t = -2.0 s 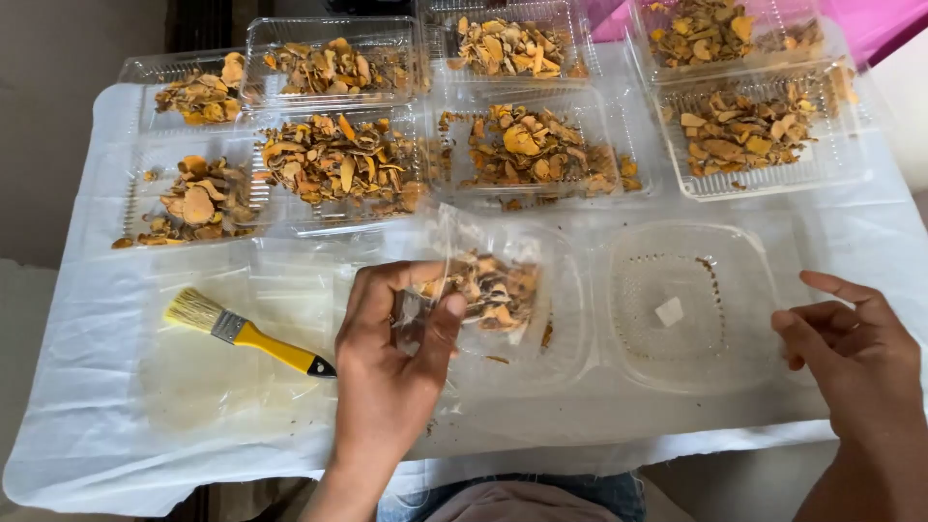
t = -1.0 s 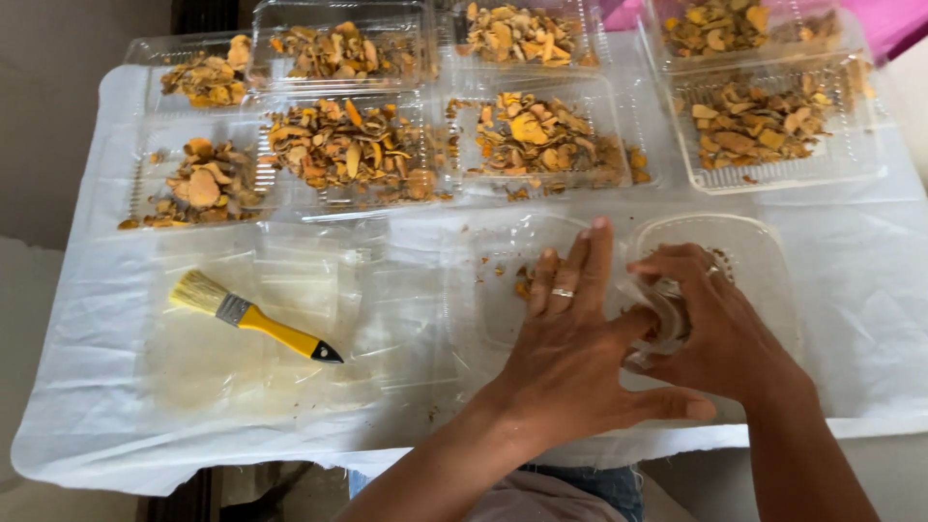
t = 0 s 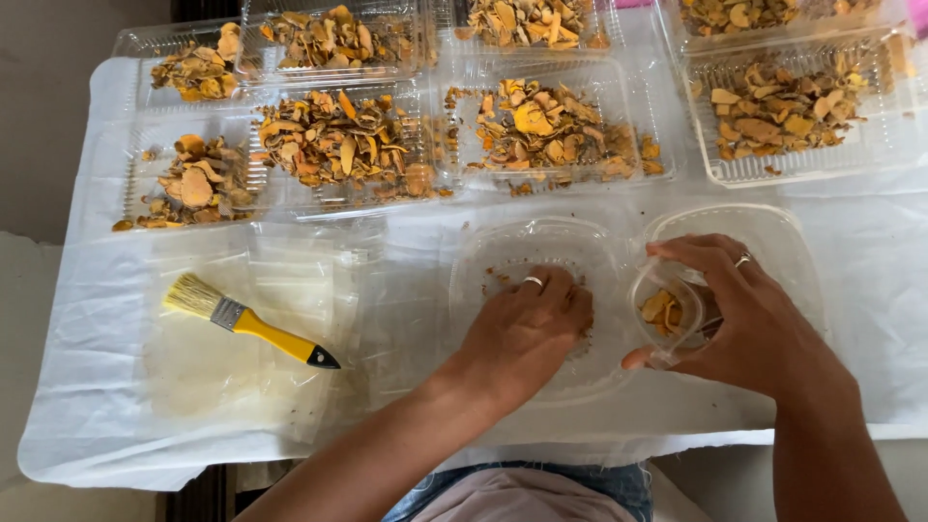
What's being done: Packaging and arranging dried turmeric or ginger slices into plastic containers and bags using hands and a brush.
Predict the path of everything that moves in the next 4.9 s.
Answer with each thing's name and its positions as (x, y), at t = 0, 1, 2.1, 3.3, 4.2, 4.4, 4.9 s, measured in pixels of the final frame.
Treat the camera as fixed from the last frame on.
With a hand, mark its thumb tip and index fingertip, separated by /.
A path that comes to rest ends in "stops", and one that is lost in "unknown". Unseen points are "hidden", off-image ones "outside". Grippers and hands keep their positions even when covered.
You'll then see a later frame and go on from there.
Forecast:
small clear zip bag of dried slices: (676, 307) (689, 305) (681, 312) (682, 314) (680, 313) (681, 312) (701, 310)
left hand: (546, 315)/(571, 299) (651, 331)/(694, 283) (545, 346)/(581, 336) (568, 327)/(570, 311) (555, 362)/(574, 365) (548, 360)/(574, 368) (670, 325)/(686, 285)
right hand: (637, 378)/(656, 250) (659, 353)/(668, 245) (640, 381)/(665, 252) (642, 384)/(666, 255) (641, 379)/(667, 253) (640, 380)/(667, 253) (658, 359)/(678, 250)

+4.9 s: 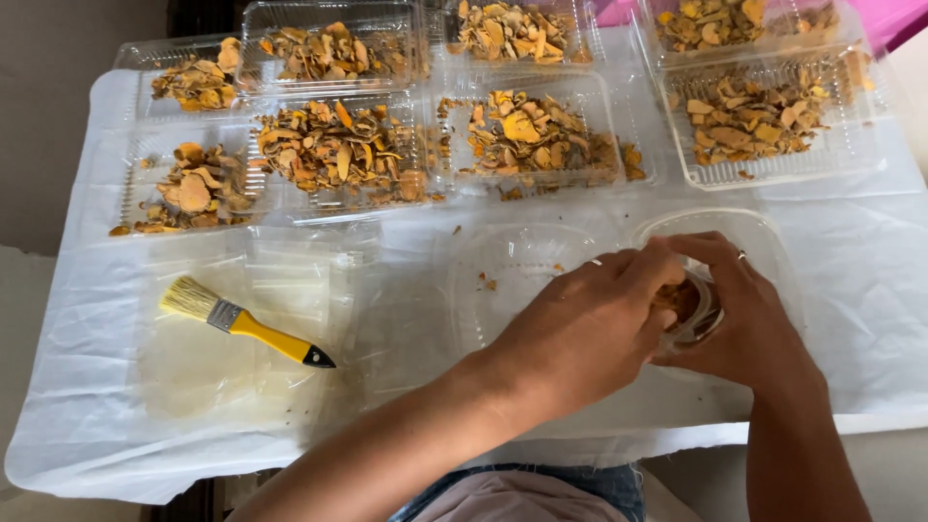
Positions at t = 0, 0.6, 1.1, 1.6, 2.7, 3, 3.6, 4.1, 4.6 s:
small clear zip bag of dried slices: (684, 303) (674, 305) (664, 307) (667, 308) (681, 315) (668, 312) (664, 310) (705, 308) (788, 300)
left hand: (654, 312)/(668, 274) (533, 340)/(538, 326) (536, 330)/(575, 317) (560, 333)/(581, 334) (649, 325)/(669, 300) (544, 295)/(561, 301) (578, 344)/(566, 340) (668, 301)/(646, 297) (776, 457)/(757, 305)
right hand: (646, 351)/(661, 246) (638, 371)/(663, 247) (629, 377)/(650, 252) (632, 376)/(652, 251) (643, 364)/(656, 251) (634, 378)/(657, 252) (631, 377)/(653, 252) (653, 375)/(695, 242) (675, 320)/(866, 246)

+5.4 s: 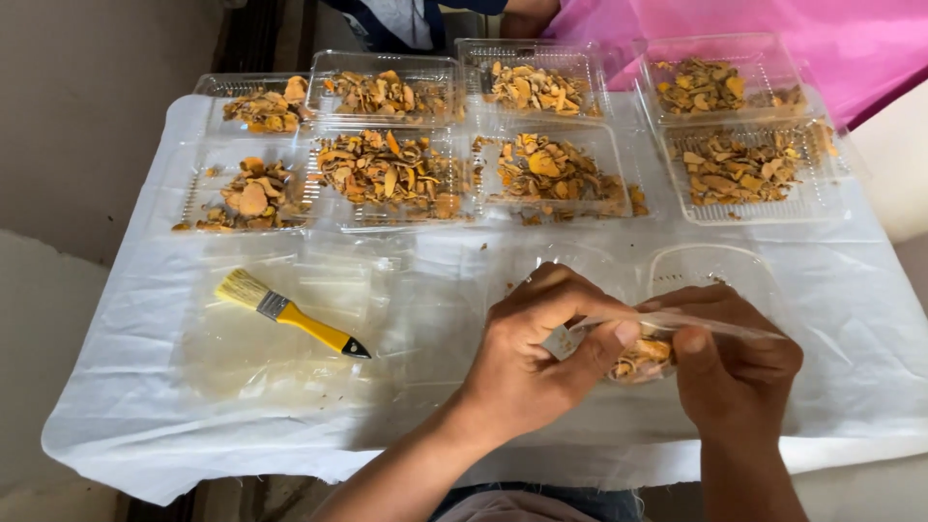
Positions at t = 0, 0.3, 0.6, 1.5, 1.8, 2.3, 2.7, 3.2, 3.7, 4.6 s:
small clear zip bag of dried slices: (642, 348) (616, 371) (609, 394) (552, 425) (545, 429) (421, 439) (47, 384) (162, 312) (151, 323) (151, 323)
left hand: (630, 325)/(631, 320) (610, 337)/(602, 340) (566, 371)/(571, 369) (499, 419)/(503, 411) (489, 419)/(500, 418) (323, 417)/(375, 417) outside (109, 258)/(96, 239) (286, 241)/(283, 210) (481, 110)/(467, 123)
right hand: (683, 332)/(659, 327) (638, 340)/(621, 340) (645, 364)/(641, 388) (553, 409)/(540, 393) (552, 422)/(527, 406) (558, 459)/(509, 406) (585, 402)/(583, 355) (579, 386)/(571, 359) (598, 430)/(599, 365) (643, 326)/(648, 274)

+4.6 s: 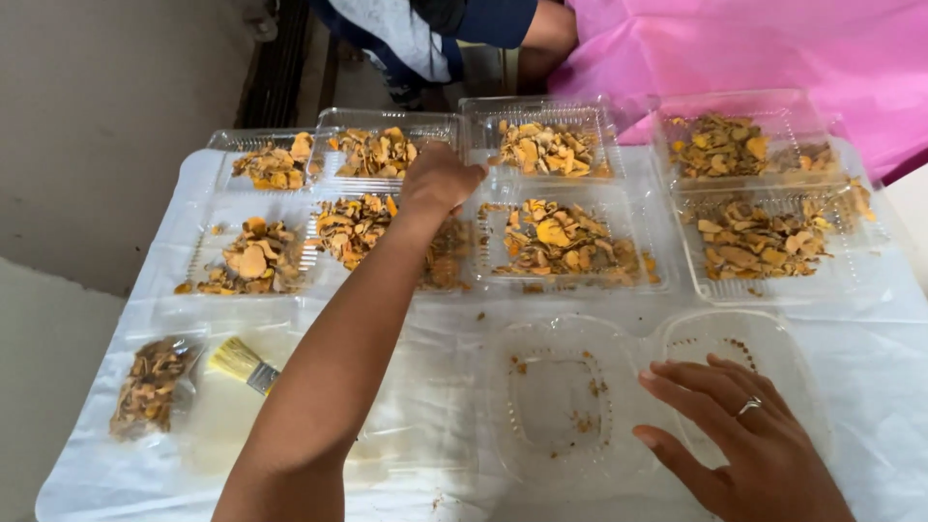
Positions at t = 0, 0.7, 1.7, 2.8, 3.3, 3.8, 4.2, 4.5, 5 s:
yellow-handled paintbrush: (268, 380) (268, 380) (268, 380) (268, 380) (268, 380) (268, 380) (279, 393) outside (518, 482)
rectangular clear clamshell of dried slices: (548, 186) (501, 216) (473, 390) (493, 404) stops
small oval orange turmeric slice: hidden hidden hidden hidden hidden hidden (570, 433) (586, 412) (613, 418)
left hand: (483, 173)/(468, 186) (433, 251)/(437, 241) (453, 477)/(451, 489) outside (390, 491)/(390, 473) (281, 438)/(313, 394) (281, 417)/(302, 396) (341, 497)/(333, 484) (518, 499)/(507, 476)
right hand: (644, 433)/(649, 379) (655, 506)/(652, 462) (754, 511)/(774, 469) (685, 476)/(678, 413) (578, 432)/(578, 377) (581, 450)/(584, 443) (589, 450)/(581, 433) (602, 426)/(603, 409) (629, 435)/(628, 412)

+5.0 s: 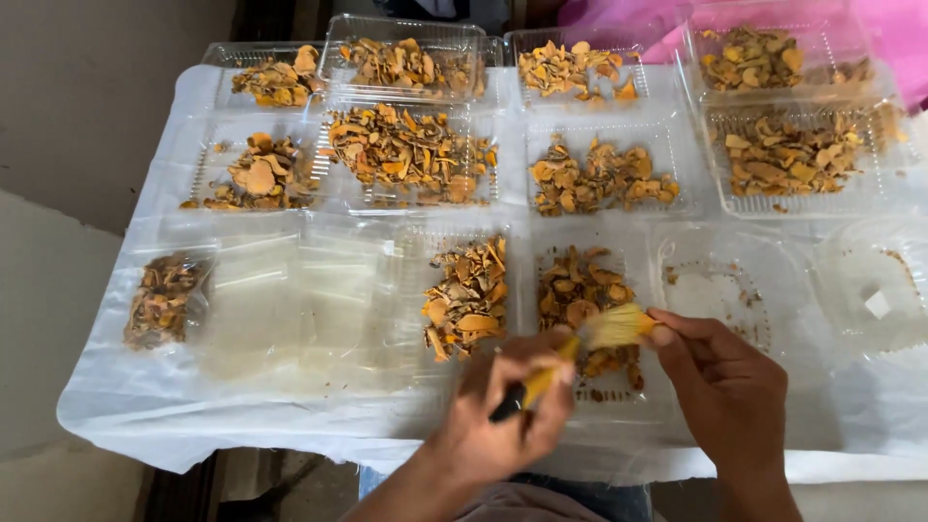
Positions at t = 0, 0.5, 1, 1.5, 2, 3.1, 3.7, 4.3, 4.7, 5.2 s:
yellow-handled paintbrush: (563, 358) (451, 364) (432, 381) (534, 377) (533, 396) (497, 402) (528, 408) (479, 400) (538, 413) (534, 413)
small oval orange turmeric slice: (642, 323) (763, 319) hidden hidden hidden (685, 312) stops
broad tan turmeric slice: hidden hidden hidden (616, 313) (613, 311) (730, 309) stops
left hand: (561, 376)/(549, 356) (463, 374)/(445, 356) (443, 391)/(423, 375) (536, 407)/(521, 394) (528, 413)/(525, 409) (507, 415)/(489, 399) (528, 419)/(527, 424) (491, 413)/(469, 401) (544, 436)/(542, 431) (534, 427)/(532, 432)
right hand: (662, 335)/(660, 315) (782, 322)/(786, 295) (590, 332)/(585, 326) (630, 325)/(635, 319) (635, 337)/(643, 333) (627, 351)/(625, 330) (711, 340)/(708, 333) (618, 334)/(617, 325) (627, 336)/(629, 318) (720, 323)/(718, 313)

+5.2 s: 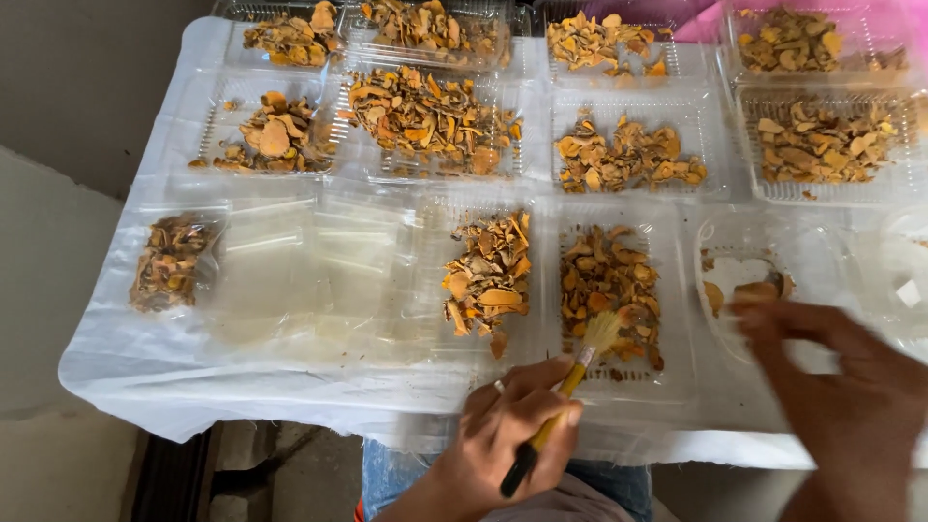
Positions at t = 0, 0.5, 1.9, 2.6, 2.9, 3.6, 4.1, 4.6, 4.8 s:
yellow-handled paintbrush: (566, 389) (520, 384) (522, 382) (523, 376) (564, 379) (520, 369) (517, 373) (561, 387) (526, 359)
left hand: (564, 403)/(562, 407) (529, 409)/(504, 400) (532, 408)/(509, 399) (532, 402)/(509, 388) (567, 398)/(556, 393) (530, 387)/(508, 378) (524, 392)/(503, 385) (565, 398)/(553, 382) (536, 371)/(523, 363)
right hand: (750, 308)/(748, 298) (638, 331)/(614, 300) (651, 332)/(644, 313) (619, 311)/(615, 302) (653, 305)/(643, 303) (695, 340)/(693, 349) (619, 337)/(621, 332) (650, 327)/(651, 318) (748, 319)/(748, 313)

